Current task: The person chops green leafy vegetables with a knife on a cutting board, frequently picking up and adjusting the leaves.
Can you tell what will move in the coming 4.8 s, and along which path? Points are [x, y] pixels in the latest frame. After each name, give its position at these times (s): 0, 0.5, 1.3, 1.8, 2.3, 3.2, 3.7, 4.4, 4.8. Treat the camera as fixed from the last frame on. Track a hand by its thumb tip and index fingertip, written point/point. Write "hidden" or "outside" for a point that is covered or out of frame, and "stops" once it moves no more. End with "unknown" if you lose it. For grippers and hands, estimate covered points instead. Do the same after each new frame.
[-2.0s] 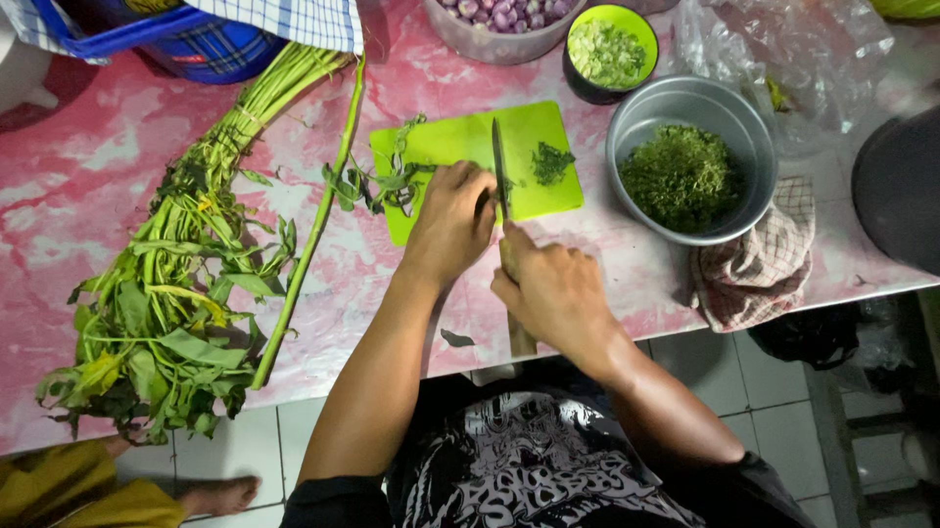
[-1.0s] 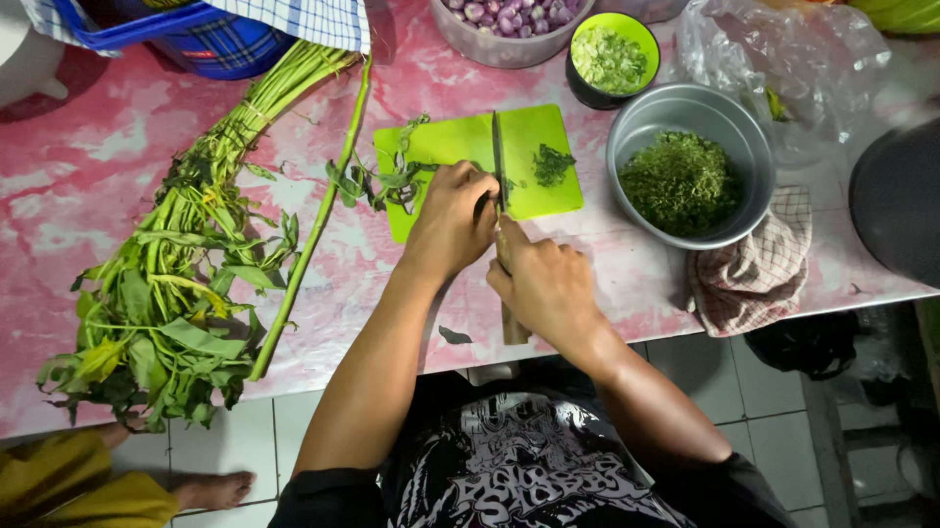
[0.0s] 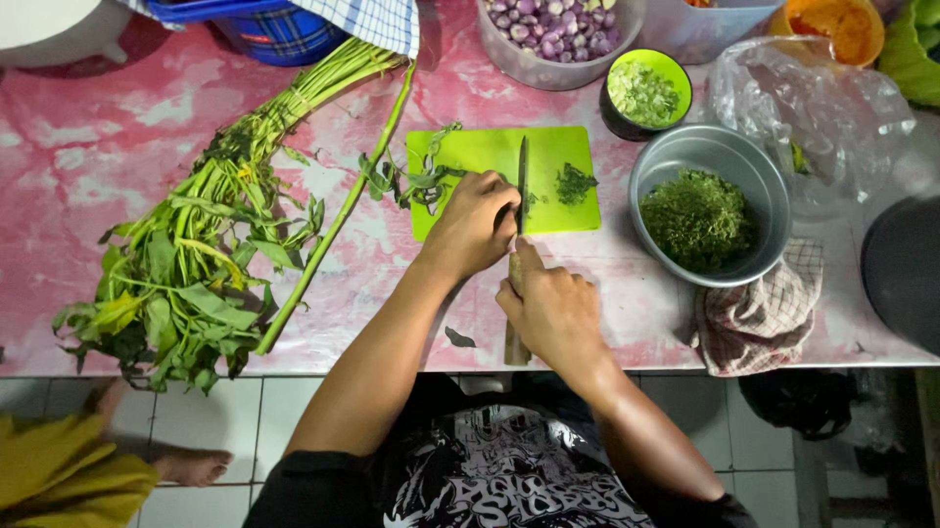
knife with wooden handle: [520, 245] [565, 242] [609, 234] [600, 236] [552, 241] [544, 233] stops
small rolled bunch of green leaves: [504, 214] [503, 215] [536, 202] stops
left hand: [511, 215]/[515, 206] [516, 220]/[515, 210] [544, 209]/[541, 199] [543, 210]/[540, 199] [536, 209]/[541, 201] stops
right hand: [505, 285]/[524, 239] [558, 283]/[568, 233] [587, 270]/[611, 222] [581, 274]/[600, 228] [541, 279]/[556, 236] [530, 268]/[545, 235] [533, 265]/[548, 224] [531, 269]/[545, 225] [532, 265]/[546, 217]

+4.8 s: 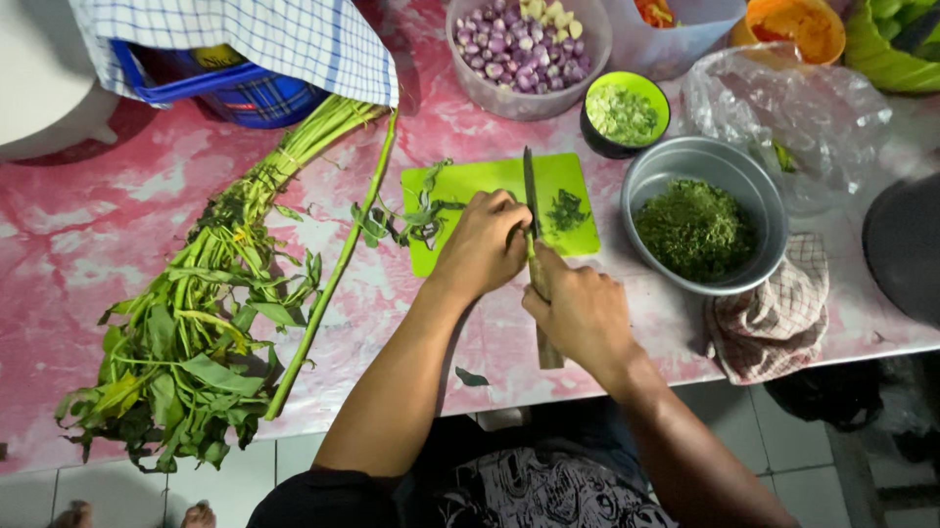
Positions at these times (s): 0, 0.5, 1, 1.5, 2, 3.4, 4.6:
knife with wooden handle: [538, 254] [535, 261] [535, 263] [535, 258] [534, 273] [525, 274] [568, 267]
small rolled bunch of green leaves: [521, 232] [513, 224] [514, 232] [511, 229] [509, 229] [500, 237] hidden
left hand: [521, 232]/[527, 224] [517, 227]/[520, 215] [519, 235]/[523, 224] [517, 227]/[521, 223] [514, 230]/[518, 225] [506, 243]/[510, 235] [426, 196]/[423, 184]
right hand: [529, 293]/[537, 243] [529, 304]/[537, 252] [525, 302]/[535, 255] [529, 293]/[537, 253] [523, 309]/[533, 261] [512, 313]/[525, 266] [563, 307]/[568, 257]

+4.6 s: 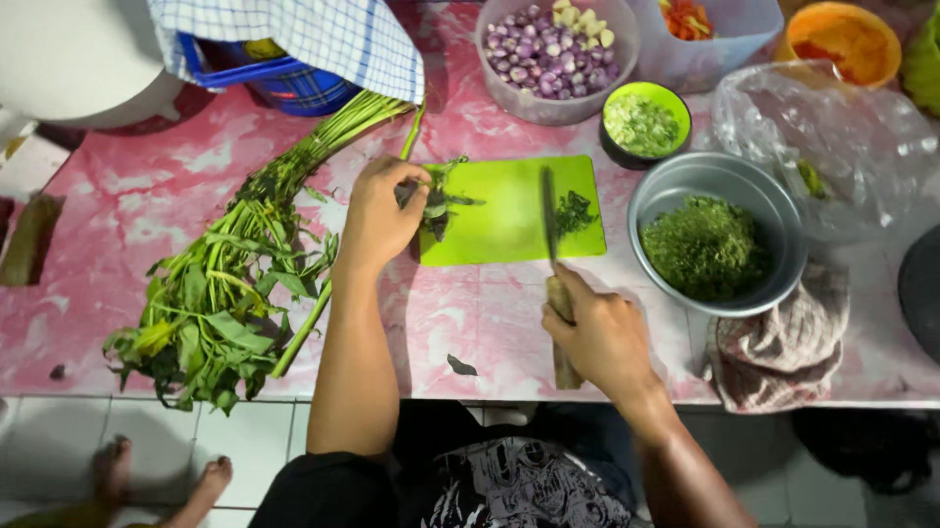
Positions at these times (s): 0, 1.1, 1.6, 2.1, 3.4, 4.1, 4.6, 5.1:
knife with wooden handle: [555, 273] [481, 267] [482, 269] [548, 281] [546, 275] [507, 264] stops
leafy green sprig: [436, 198] [411, 155] [377, 147] [487, 166] [479, 221] [473, 240] stops
left hand: [426, 191]/[424, 180] [402, 154]/[407, 149] [377, 146]/[372, 115] [488, 180]/[490, 160] [475, 261]/[486, 263] [486, 255]/[490, 254] stops
right hand: [545, 311]/[557, 263] [477, 306]/[487, 256] [478, 308]/[490, 259] [543, 323]/[557, 273] [539, 324]/[558, 268] [520, 318]/[521, 289] [517, 316]/[517, 291] [527, 318]/[529, 291]

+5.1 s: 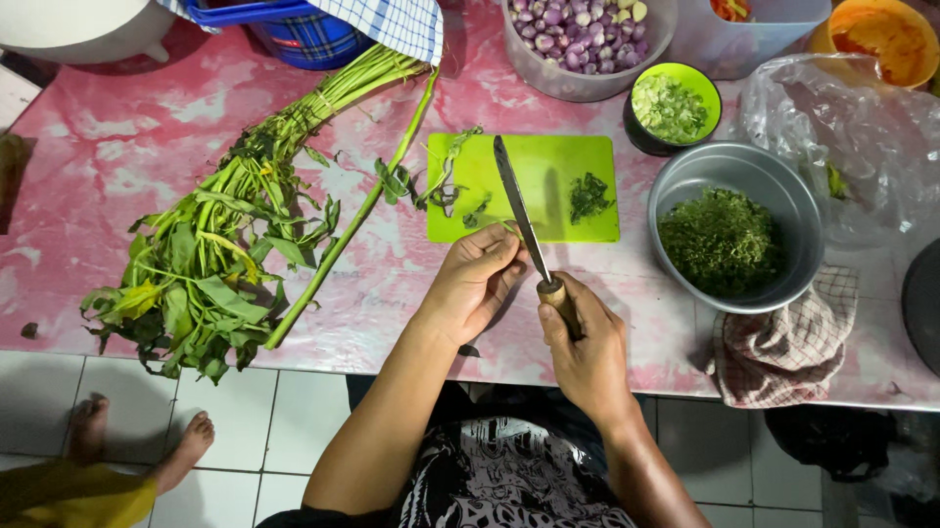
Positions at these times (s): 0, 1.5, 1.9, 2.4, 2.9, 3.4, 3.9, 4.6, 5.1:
knife with wooden handle: [532, 249] [543, 245] [546, 244] [546, 245] [545, 243] [546, 235] [538, 222] [564, 220] [612, 247]
leafy green sprig: [496, 221] [515, 228] [524, 234] [530, 237] [530, 230] [536, 233] [534, 228] [500, 159] [511, 215]
left hand: [512, 238]/[515, 238] [527, 249]/[531, 247] [536, 260]/[536, 263] [539, 257]/[537, 258] [530, 242]/[534, 242] [535, 245]/[538, 246] [530, 238]/[535, 234] [493, 175]/[500, 181] [499, 180]/[503, 180]
right hand: [548, 307]/[552, 278] [549, 305]/[559, 276] [550, 305]/[558, 276] [549, 304]/[558, 275] [551, 302]/[558, 275] [550, 294]/[556, 268] [540, 285]/[552, 255] [563, 277]/[562, 254] [608, 298]/[606, 280]

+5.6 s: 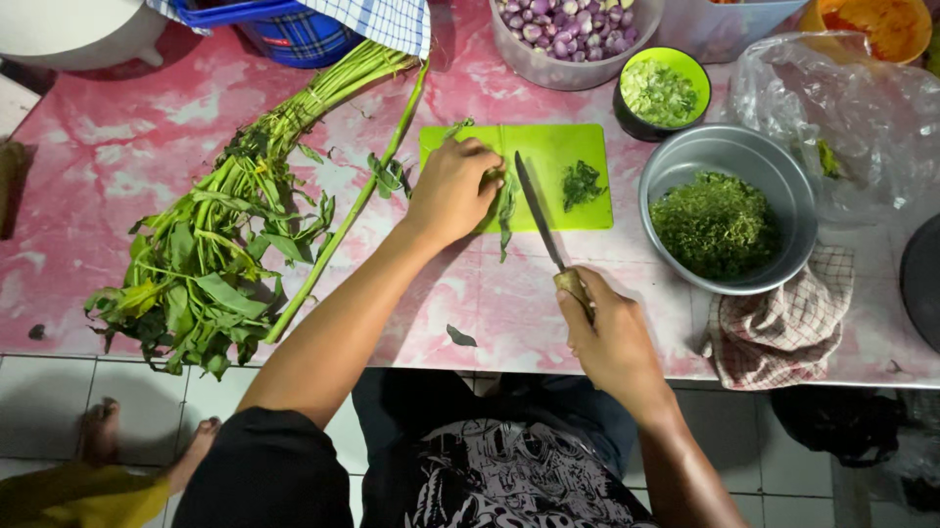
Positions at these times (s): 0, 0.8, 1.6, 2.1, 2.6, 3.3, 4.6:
knife with wooden handle: [554, 254] [533, 259] [557, 243] [543, 247] [534, 252] [520, 261] [526, 254]
left hand: [497, 179]/[499, 169] [494, 173]/[499, 166] [500, 202]/[509, 185] [510, 214]/[513, 206] [506, 215]/[509, 203] stops
right hand: [563, 298]/[567, 280] [540, 292]/[547, 275] [571, 268]/[572, 277] [541, 270]/[557, 270] [534, 283]/[552, 283] [513, 294]/[536, 285] [519, 282]/[546, 276]

